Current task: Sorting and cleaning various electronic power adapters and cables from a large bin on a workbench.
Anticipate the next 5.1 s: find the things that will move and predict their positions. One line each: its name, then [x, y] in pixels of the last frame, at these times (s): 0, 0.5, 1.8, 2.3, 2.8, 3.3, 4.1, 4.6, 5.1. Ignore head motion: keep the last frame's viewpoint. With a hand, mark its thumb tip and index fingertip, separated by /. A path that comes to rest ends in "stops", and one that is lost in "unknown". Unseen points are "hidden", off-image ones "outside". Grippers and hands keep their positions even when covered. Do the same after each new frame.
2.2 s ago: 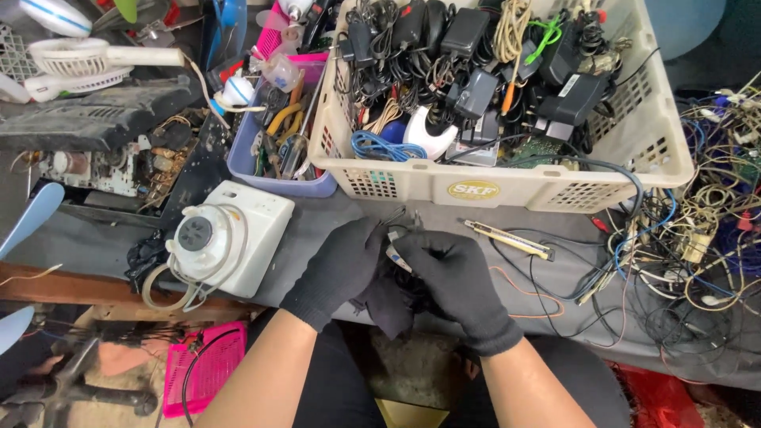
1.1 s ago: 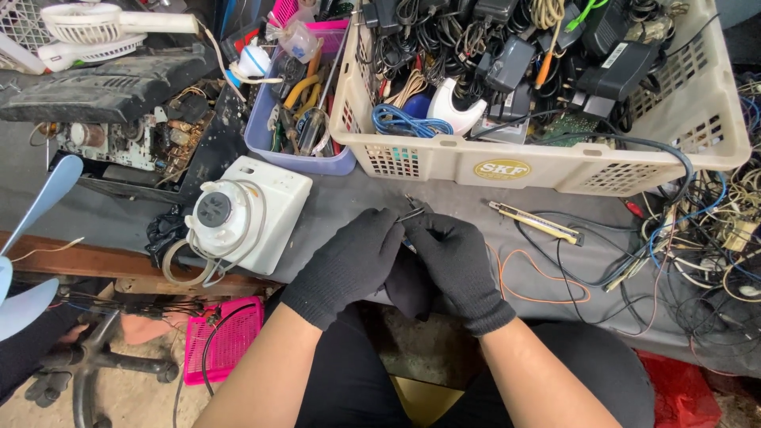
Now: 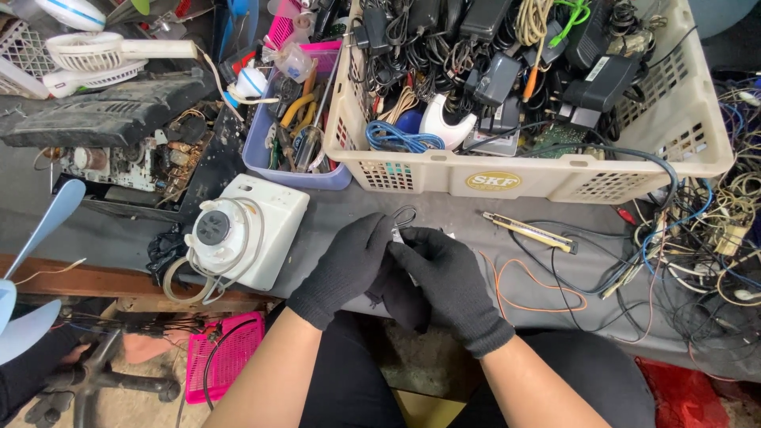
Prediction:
white tape roll with blue marks: [396, 235] [405, 265] [407, 255] [401, 256] [411, 256] [426, 250] [400, 241] [405, 229] [421, 220]
small thin black cable bundle: [402, 219] [403, 232] [398, 231] [407, 233] [403, 230] [399, 228] [385, 250] [395, 252] [408, 229]
left hand: [393, 223]/[397, 219] [400, 217]/[396, 246] [406, 235]/[407, 216] [397, 241]/[400, 223] [404, 237]/[418, 215] [368, 209]/[405, 213] [403, 223]/[403, 201] [411, 227]/[413, 195] [426, 252]/[421, 191]
right hand: [394, 239]/[402, 235] [402, 247]/[390, 200] [424, 248]/[408, 226] [412, 237]/[401, 220] [416, 229]/[416, 224] [423, 224]/[419, 227] [407, 240]/[405, 242] [414, 244]/[410, 246] [431, 225]/[426, 220]

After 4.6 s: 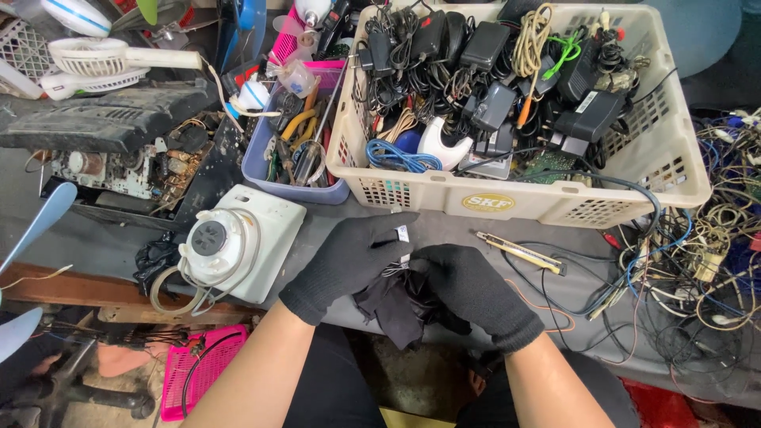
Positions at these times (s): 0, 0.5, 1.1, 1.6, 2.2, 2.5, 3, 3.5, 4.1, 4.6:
white tape roll with blue marks: [404, 246] [420, 238] [441, 261] [432, 258] [428, 241] [429, 246] [451, 280] [503, 248] [524, 223] [507, 219]
small thin black cable bundle: [394, 269] [407, 247] [425, 219] [419, 226] [422, 225] [429, 227] [458, 241] [528, 210] [537, 164] [535, 163]
left hand: [412, 245]/[414, 214] [425, 270]/[422, 210] [438, 304]/[437, 290] [421, 288]/[422, 291] [434, 268]/[419, 272] [414, 255]/[416, 245] [462, 245]/[456, 239] [513, 207]/[509, 202] [524, 167]/[516, 162] [514, 166]/[513, 164]
right hand: [412, 261]/[408, 264] [430, 243]/[425, 238] [456, 230]/[443, 235] [450, 229]/[435, 237] [448, 227]/[442, 238] [459, 230]/[454, 243] [467, 237]/[462, 252] [545, 228]/[538, 183] [578, 148]/[561, 148] [567, 170]/[568, 149]

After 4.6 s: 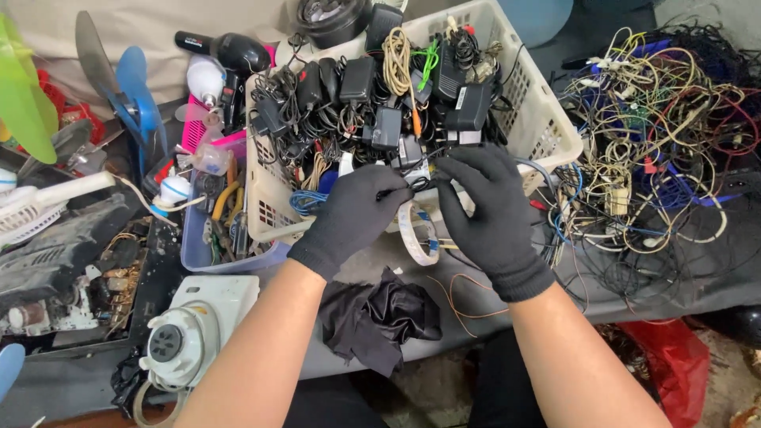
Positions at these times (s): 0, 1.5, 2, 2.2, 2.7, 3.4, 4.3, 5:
small thin black cable bundle: [420, 178] hidden hidden hidden hidden hidden [395, 177] [403, 180]
yellow utility knife: [445, 244] [445, 244] [445, 244] [445, 244] [419, 247] [389, 204] [345, 200] [393, 186]
left hand: [408, 184]/[409, 181] [410, 195]/[412, 190] [407, 196]/[412, 189] [404, 196]/[407, 189] [402, 197]/[403, 195] [408, 187]/[395, 207] [401, 189]/[406, 189] [402, 179]/[405, 187]
right hand: [442, 178]/[433, 162] [408, 259]/[431, 246] [371, 309]/[369, 286] [430, 292]/[435, 283] [448, 255]/[452, 246] [453, 213]/[447, 194] [435, 194]/[434, 198] [466, 187]/[468, 190]

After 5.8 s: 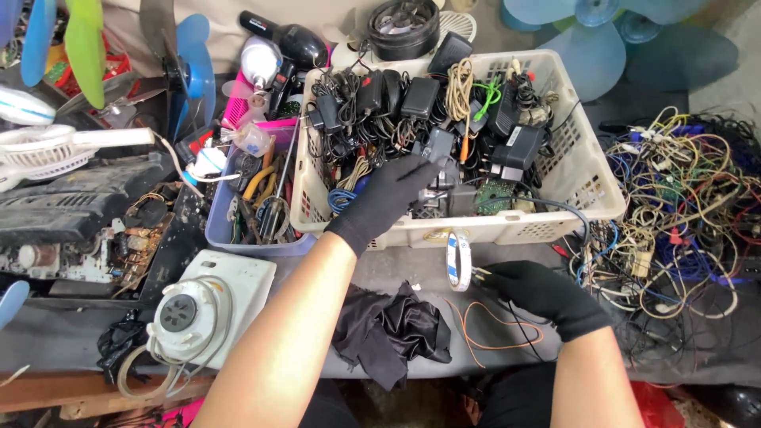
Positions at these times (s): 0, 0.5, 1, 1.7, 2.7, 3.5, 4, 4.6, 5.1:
small thin black cable bundle: [430, 176] [379, 160] [327, 144] [346, 156] hidden hidden hidden hidden hidden
yellow utility knife: [479, 275] [473, 279] [461, 278] [445, 278] [447, 280] [437, 270] [478, 261] stops
left hand: [431, 169]/[434, 173] [336, 157]/[339, 138] [331, 154]/[322, 148] [339, 158]/[344, 149] [353, 175]/[358, 156] [492, 381]/[490, 404] outside outside [562, 333]/[561, 302]
right hand: [482, 275]/[482, 283] [472, 284]/[474, 285] [468, 285]/[471, 286] [455, 281]/[460, 285] [457, 286]/[461, 289] [451, 274]/[454, 259] [522, 267]/[511, 253] [684, 264]/[671, 251] outside

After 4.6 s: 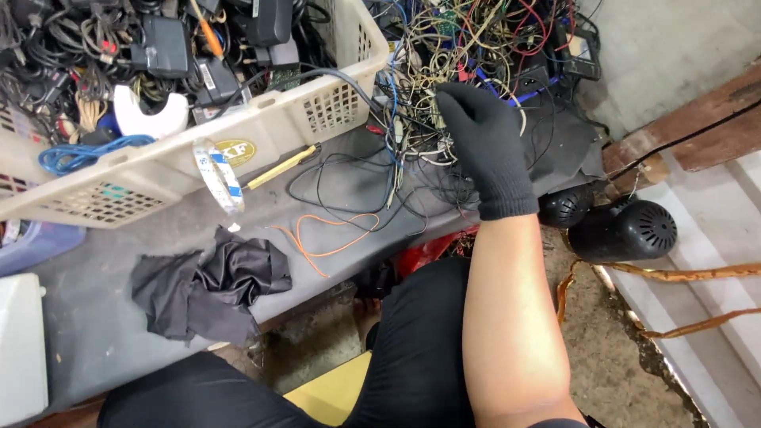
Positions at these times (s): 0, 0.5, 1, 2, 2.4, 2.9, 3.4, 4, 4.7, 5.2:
right hand: [441, 96]/[435, 87] [548, 77]/[550, 68] [492, 98]/[494, 101] [476, 151]/[484, 156] [493, 104]/[495, 122] [474, 11]/[490, 21] [458, 3]/[464, 49] outside outside outside

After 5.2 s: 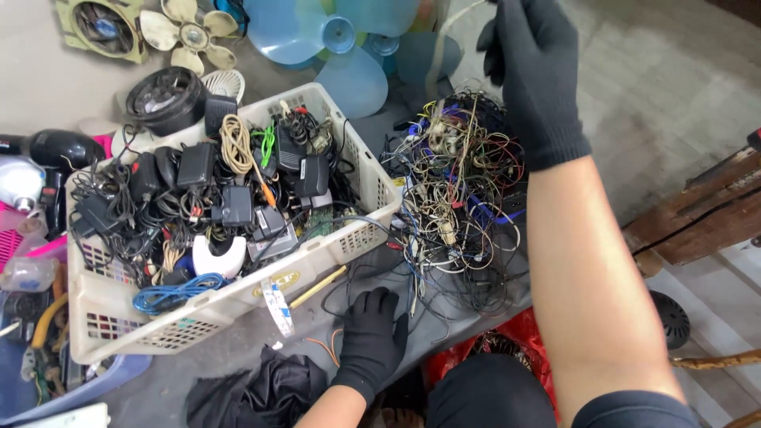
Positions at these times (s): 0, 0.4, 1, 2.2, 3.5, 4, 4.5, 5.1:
short beige cable: [442, 42] [464, 186] [384, 251] [316, 324] [181, 399] [177, 403] [180, 415] [183, 393]
left hand: [405, 318]/[396, 299] [404, 316]/[394, 294] [388, 302]/[341, 260] [316, 356]/[323, 377] [155, 406]/outside [150, 408]/[171, 415] [152, 420]/[172, 427] [142, 421]/outside
right hand: [502, 4]/[484, 26] [446, 214]/[437, 228] [369, 264]/[366, 286] [338, 267]/[334, 288] [183, 405]/[190, 388] [183, 398]/[204, 399] [173, 419]/[194, 425] [198, 375]/[207, 386]

